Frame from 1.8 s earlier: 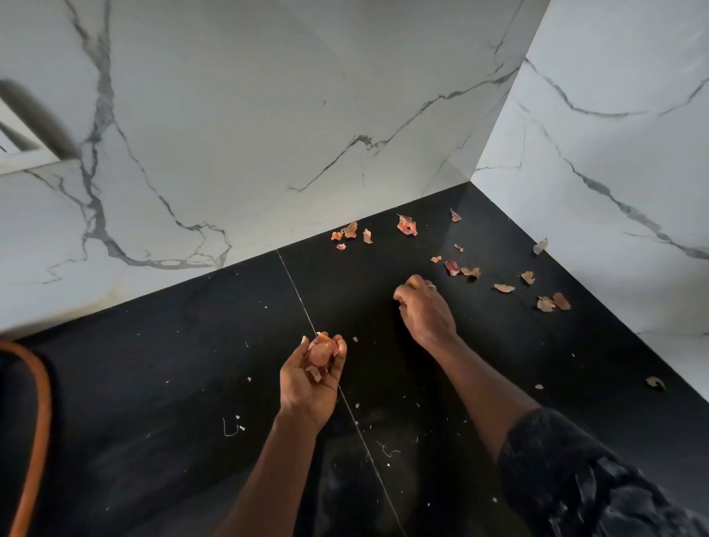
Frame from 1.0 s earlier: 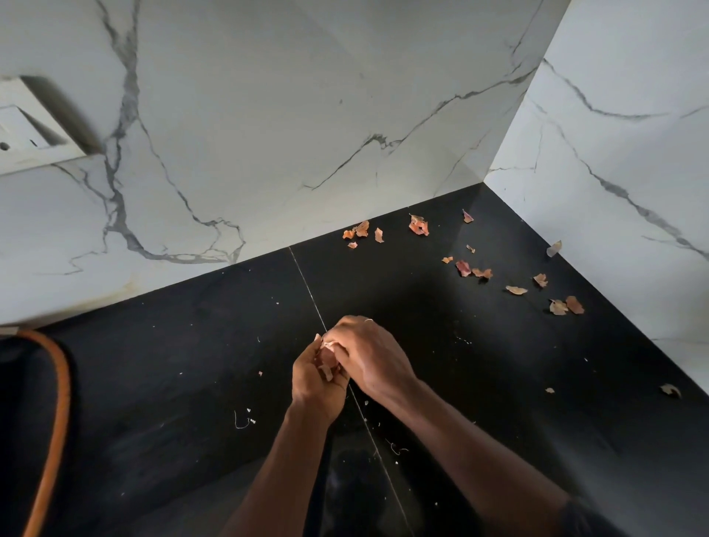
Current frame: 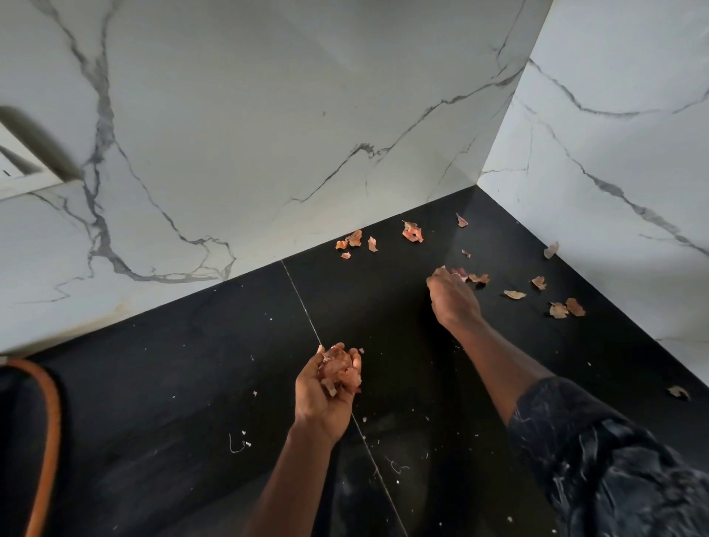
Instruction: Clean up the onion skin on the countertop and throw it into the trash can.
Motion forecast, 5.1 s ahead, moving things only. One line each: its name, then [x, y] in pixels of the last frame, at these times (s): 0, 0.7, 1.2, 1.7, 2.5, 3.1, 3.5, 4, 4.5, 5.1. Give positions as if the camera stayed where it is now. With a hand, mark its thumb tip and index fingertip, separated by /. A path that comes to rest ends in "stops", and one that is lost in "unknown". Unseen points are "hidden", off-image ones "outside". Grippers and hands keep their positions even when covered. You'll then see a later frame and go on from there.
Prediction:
handful of onion skins: [339, 370] [337, 370] [342, 367] [347, 365] [337, 362] [331, 362] [327, 362] [316, 361] [315, 363] [309, 361]
small pink onion skin scrap: [346, 255] [346, 255] [346, 255] [346, 255] [346, 255] [346, 255] [346, 255] [346, 255] [347, 263] [350, 276]
left hand: [327, 351]/[348, 349] [324, 352]/[345, 350] [332, 342]/[356, 345] [332, 349]/[354, 347] [321, 346]/[344, 343] [315, 346]/[342, 346] [313, 348]/[334, 344] [303, 343]/[323, 341] [303, 343]/[324, 341] [297, 344]/[316, 340]
right hand: [436, 297]/[431, 293] [426, 303]/[423, 306] [331, 358]/[325, 355] [463, 285]/[468, 265] [417, 317]/[417, 322] [315, 361]/[311, 362] [353, 279]/[352, 267] [363, 259]/[360, 251] [351, 274]/[346, 266] [353, 279]/[351, 274]

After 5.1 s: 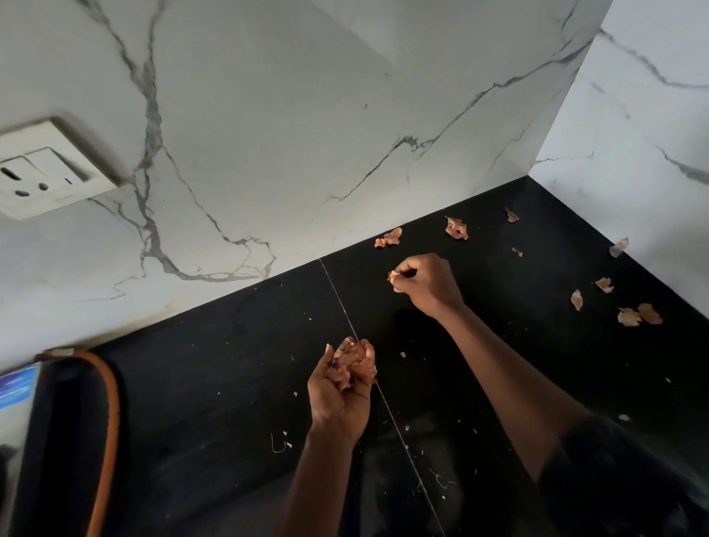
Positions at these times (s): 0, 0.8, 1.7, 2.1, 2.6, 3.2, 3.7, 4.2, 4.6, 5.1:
handful of onion skins: [350, 364] [350, 366] [352, 365] [348, 368] [337, 368] [339, 381] [349, 410] [372, 440] [419, 447] [459, 452]
crumpled orange onion skin: [380, 242] [380, 242] [371, 324] hidden hidden hidden hidden hidden hidden hidden
left hand: [338, 347]/[357, 343] [338, 347]/[357, 344] [340, 348]/[360, 344] [336, 349]/[355, 343] [324, 348]/[343, 344] [321, 359]/[345, 354] [332, 387]/[358, 385] [372, 409]/[395, 415] [407, 421]/[431, 415] [448, 426]/[472, 420]
right hand: [394, 280]/[392, 274] [376, 273]/[374, 259] [369, 328]/[363, 321] [337, 311]/[350, 310] [401, 280]/[392, 263] [403, 366]/[399, 359] [407, 378]/[402, 373] [380, 430]/[382, 422] [577, 332]/[581, 309] [554, 357]/[555, 346]

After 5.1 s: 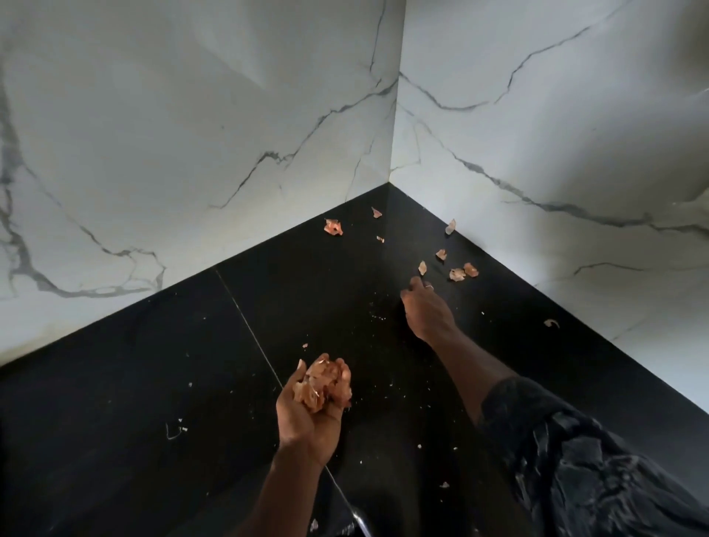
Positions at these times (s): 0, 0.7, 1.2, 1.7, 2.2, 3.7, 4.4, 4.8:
handful of onion skins: [321, 384] [353, 396] [357, 376] [359, 365] [370, 352] [374, 414] outside outside
left hand: [309, 364]/[332, 359] [341, 374]/[364, 370] [345, 357]/[367, 359] [358, 344]/[379, 340] [361, 333]/[383, 331] [357, 389]/[381, 390] outside outside
right hand: [404, 310]/[406, 301] [406, 323]/[403, 317] [387, 347]/[378, 340] [370, 351]/[367, 348] [539, 339]/[550, 324] [402, 394]/[378, 381] outside outside

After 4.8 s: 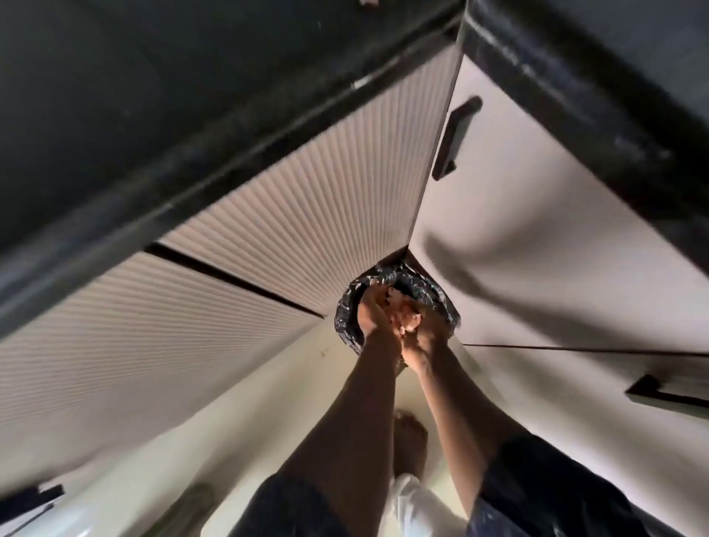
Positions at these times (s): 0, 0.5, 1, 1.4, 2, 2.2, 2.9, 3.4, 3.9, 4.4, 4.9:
handful of onion skins: [402, 312] [388, 318] hidden hidden hidden hidden hidden hidden hidden hidden hidden
left hand: [388, 285]/[399, 288] [370, 287]/[383, 294] [329, 239]/[392, 233] outside outside outside outside outside outside outside outside
right hand: [404, 302]/[396, 298] [412, 315]/[405, 311] [433, 259]/[409, 245] outside [396, 0]/outside outside outside outside outside outside outside

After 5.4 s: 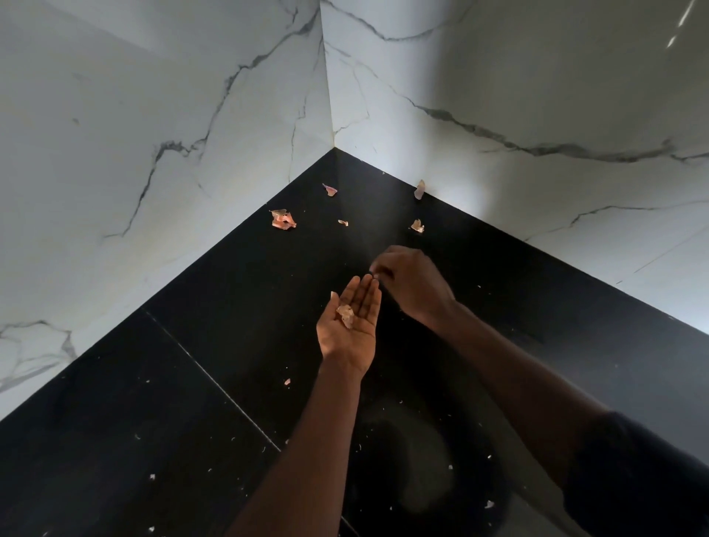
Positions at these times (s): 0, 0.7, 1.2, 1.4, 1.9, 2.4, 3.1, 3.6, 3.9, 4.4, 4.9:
pale tan onion skin: [346, 316] [346, 306] [344, 302] [342, 292] [345, 287] [343, 290] [347, 283] [342, 281] [330, 266] [304, 283] [308, 278]
round brown onion skin: [377, 273] [355, 294] [352, 292] [351, 284] [356, 281] hidden hidden hidden hidden hidden hidden
translucent onion skin: [420, 189] [420, 189] [420, 189] [420, 189] [420, 192] [419, 195] [422, 192] [392, 208] [366, 233] [315, 280] [320, 275]
left hand: [336, 299]/[362, 287] [338, 290]/[363, 281] [335, 286]/[358, 276] [334, 279]/[357, 269] [339, 272]/[361, 262] [338, 276]/[361, 267] [342, 269]/[364, 259] [337, 266]/[359, 258] [325, 252]/[342, 244] [298, 268]/[317, 257] [302, 266]/[319, 252]
right hand: [377, 271]/[372, 273] [420, 239]/[414, 226] [403, 250]/[400, 252] [368, 252]/[364, 258] [411, 213]/[411, 198] [424, 220]/[420, 196] [422, 220]/[418, 212] [399, 208]/[395, 214] [342, 249]/[338, 256] [348, 231]/[347, 232] [328, 236]/[321, 241]

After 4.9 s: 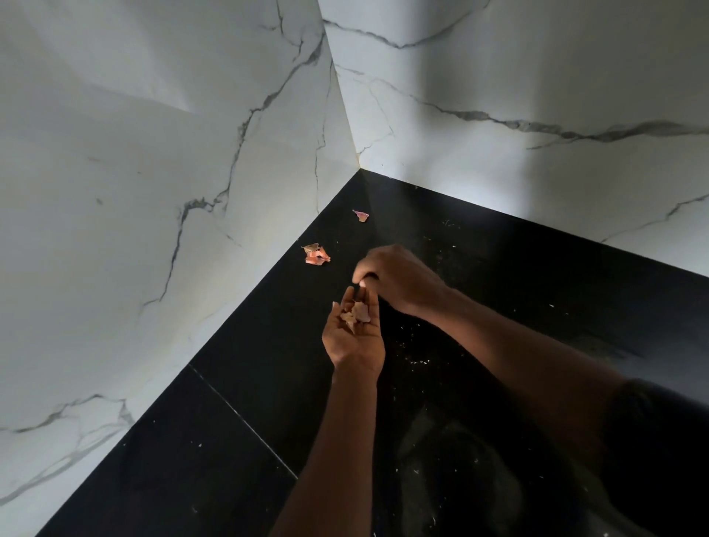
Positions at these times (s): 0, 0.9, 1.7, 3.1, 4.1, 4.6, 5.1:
pale tan onion skin: [349, 319] [330, 324] [335, 330] [312, 346] [273, 363] [315, 393] [314, 459]
translucent onion skin: [361, 312] [344, 316] [349, 321] [322, 339] hidden hidden hidden
triangular pink onion skin: [361, 216] [360, 223] [356, 275] hidden hidden hidden hidden
large red onion skin: [316, 255] [316, 255] [316, 255] [325, 294] [277, 345] [313, 376] [317, 432]
left hand: [340, 306]/[357, 289] [323, 307]/[341, 292] [328, 313]/[346, 298] [303, 333]/[318, 317] [260, 332]/[276, 325] [308, 366]/[312, 346] [300, 425]/[310, 407]
right hand: [365, 271]/[357, 277] [377, 246]/[370, 234] [366, 264]/[361, 264] [332, 292]/[327, 290] [336, 283]/[332, 281] [318, 355]/[311, 357] [378, 399]/[367, 402]

